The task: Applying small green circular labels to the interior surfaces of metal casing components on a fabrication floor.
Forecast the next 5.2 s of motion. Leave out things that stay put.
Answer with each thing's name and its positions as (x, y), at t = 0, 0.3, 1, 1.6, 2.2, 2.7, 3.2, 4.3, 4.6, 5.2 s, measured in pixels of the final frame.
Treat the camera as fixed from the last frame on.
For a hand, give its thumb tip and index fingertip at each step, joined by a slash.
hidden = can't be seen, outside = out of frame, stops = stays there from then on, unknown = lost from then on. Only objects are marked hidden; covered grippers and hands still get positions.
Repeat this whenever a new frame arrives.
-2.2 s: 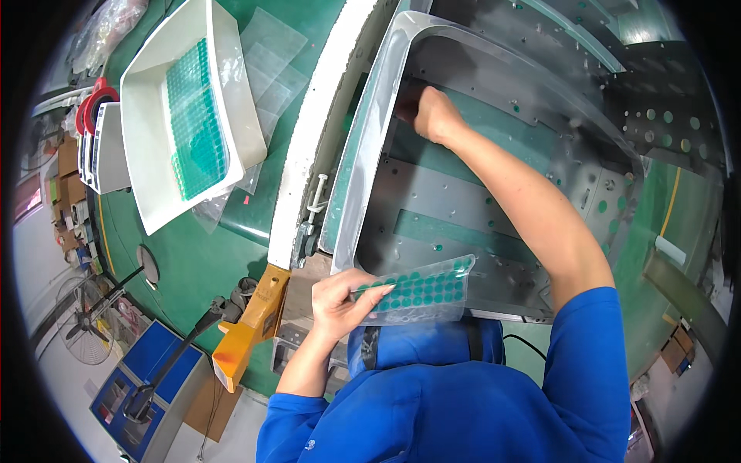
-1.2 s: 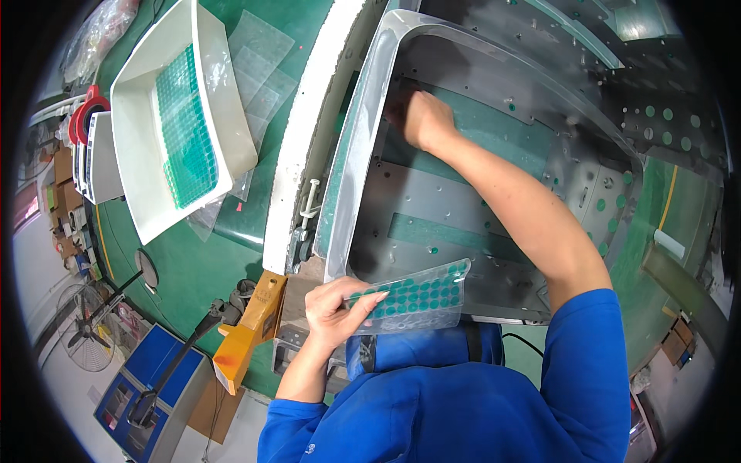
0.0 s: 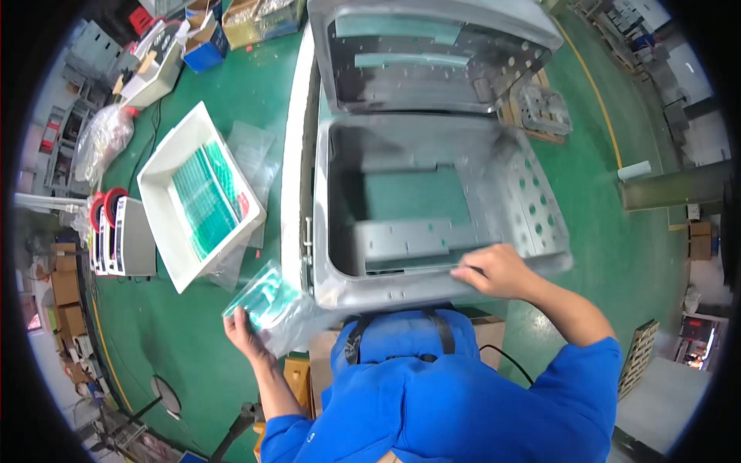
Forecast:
gray metal casing: (428, 211) (434, 195) (426, 193) (418, 200) stops
clear sheet of green dot labels: (269, 303) (254, 237) (290, 151) (423, 196) (414, 201) (405, 189) (407, 185) (406, 184) (417, 205) (438, 223)
left hand: (236, 308)/(237, 306) (226, 223)/(248, 195) (270, 166)/(281, 159) (402, 197)/(399, 193) (400, 193)/(390, 204) (393, 181)/(387, 192) (386, 186)/(381, 192) (384, 181)/(377, 195) (401, 201)/(398, 200) (428, 212)/(424, 216)
right hand: (459, 276)/(474, 275) (512, 101)/(501, 97) (512, 152)/(496, 158) (448, 176)/(443, 151) (424, 181)/(422, 175) (416, 172)/(414, 166) (408, 136)/(407, 135) (400, 138)/(403, 131) (422, 187)/(417, 180) (444, 205)/(444, 199)

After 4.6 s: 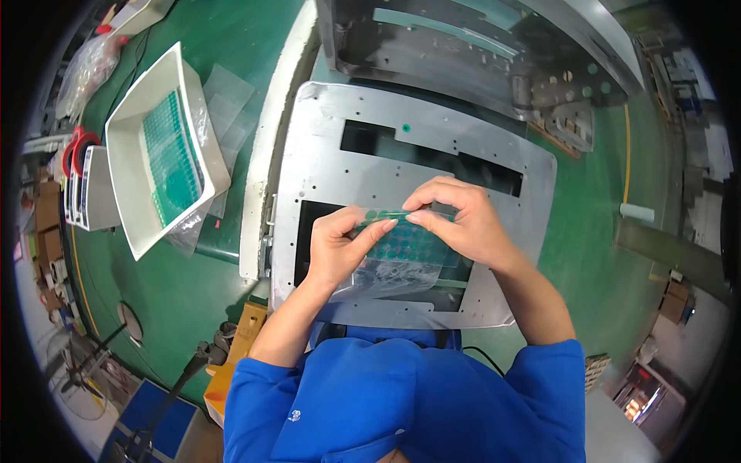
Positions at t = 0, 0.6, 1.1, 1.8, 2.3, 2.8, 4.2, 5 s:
clear sheet of green dot labels: (405, 238) (424, 257) (419, 252) (430, 247) (429, 247) (427, 252) (418, 264) (419, 271)
left hand: (388, 225)/(385, 221) (418, 240)/(411, 241) (418, 235)/(412, 236) (413, 229)/(401, 239) (412, 229)/(402, 237) (408, 235)/(396, 245) (391, 236)/(387, 247) (389, 245)/(386, 256)
right hand: (418, 219)/(415, 207) (438, 238)/(441, 232) (437, 233)/(440, 229) (455, 187)/(455, 186) (452, 184)/(454, 185) (452, 183)/(458, 176) (438, 202)/(438, 203) (435, 202)/(442, 196)

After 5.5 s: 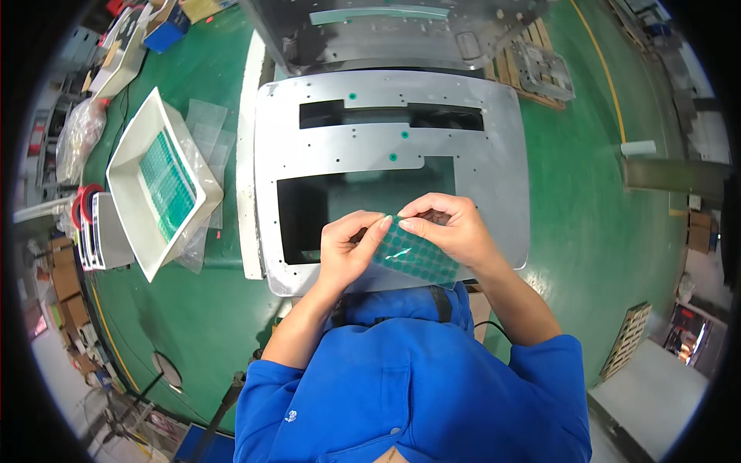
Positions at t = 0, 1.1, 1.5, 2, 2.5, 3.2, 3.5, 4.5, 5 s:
clear sheet of green dot labels: (415, 252) (422, 247) (425, 245) (429, 242) (429, 270) (362, 356) (384, 349) (387, 342) (332, 329)
right hand: (408, 223)/(404, 217) (479, 209)/(480, 209) (480, 210)/(481, 210) (480, 210)/(482, 208) (467, 219)/(469, 203) (363, 336)/(364, 332) (413, 268)/(414, 265) (410, 257)/(412, 256) (367, 321)/(370, 306)

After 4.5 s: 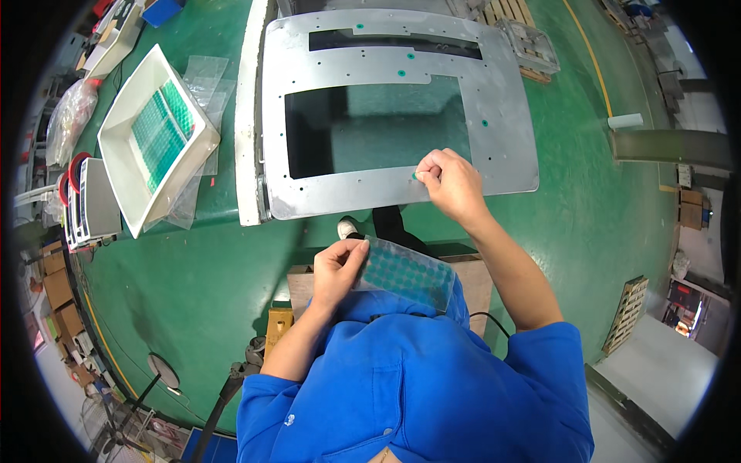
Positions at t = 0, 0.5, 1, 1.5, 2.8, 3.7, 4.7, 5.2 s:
gray metal casing: (396, 110) (396, 110) (396, 110) (396, 110) (396, 110) (324, 51) (402, 96) (398, 83)
clear sheet of green dot labels: (405, 275) (345, 248) (316, 244) (282, 225) (282, 219) hidden (345, 175) (307, 95)
left hand: (365, 245)/(367, 248) (295, 244)/(296, 239) (286, 242)/(277, 242) (264, 228)/(257, 229) (259, 225)/(256, 227) (307, 227)/(293, 229) (301, 197)/(294, 186) (251, 118)/(246, 108)
right hand: (422, 176)/(424, 175) (386, 231)/(388, 216) (348, 219)/(346, 213) (311, 184)/(307, 177) (301, 132)/(305, 130) (399, 171)/(400, 150) (402, 92)/(425, 103) outside/(409, 33)

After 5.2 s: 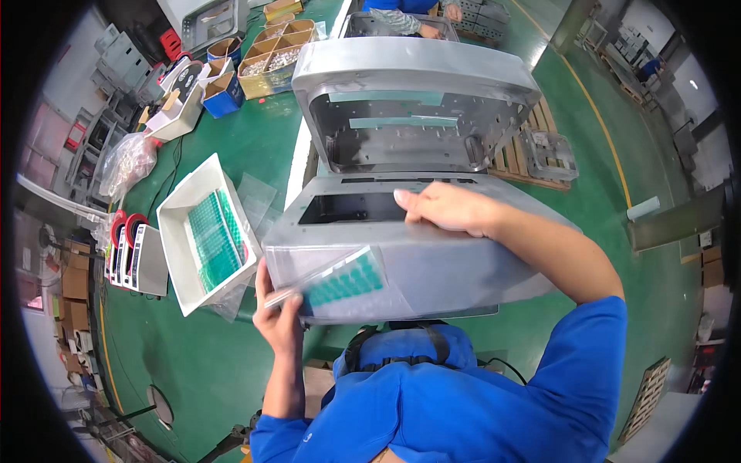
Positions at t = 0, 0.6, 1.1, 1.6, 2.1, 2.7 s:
gray metal casing: (411, 249) (412, 156) (394, 155) (380, 127) (384, 119) (384, 119)
clear sheet of green dot labels: (336, 281) (325, 119) (299, 122) (278, 126) (261, 129) (427, 400)
left hand: (297, 293)/(294, 282) (284, 134)/(283, 128) (301, 172)/(290, 165) (355, 151)/(341, 142) (253, 142)/(252, 144) (420, 391)/(423, 389)
right hand: (398, 193)/(412, 233) (589, 113)/(572, 108) (503, 204)/(500, 203) (467, 187)/(472, 182) (500, 169)/(493, 170) (432, 411)/(441, 404)

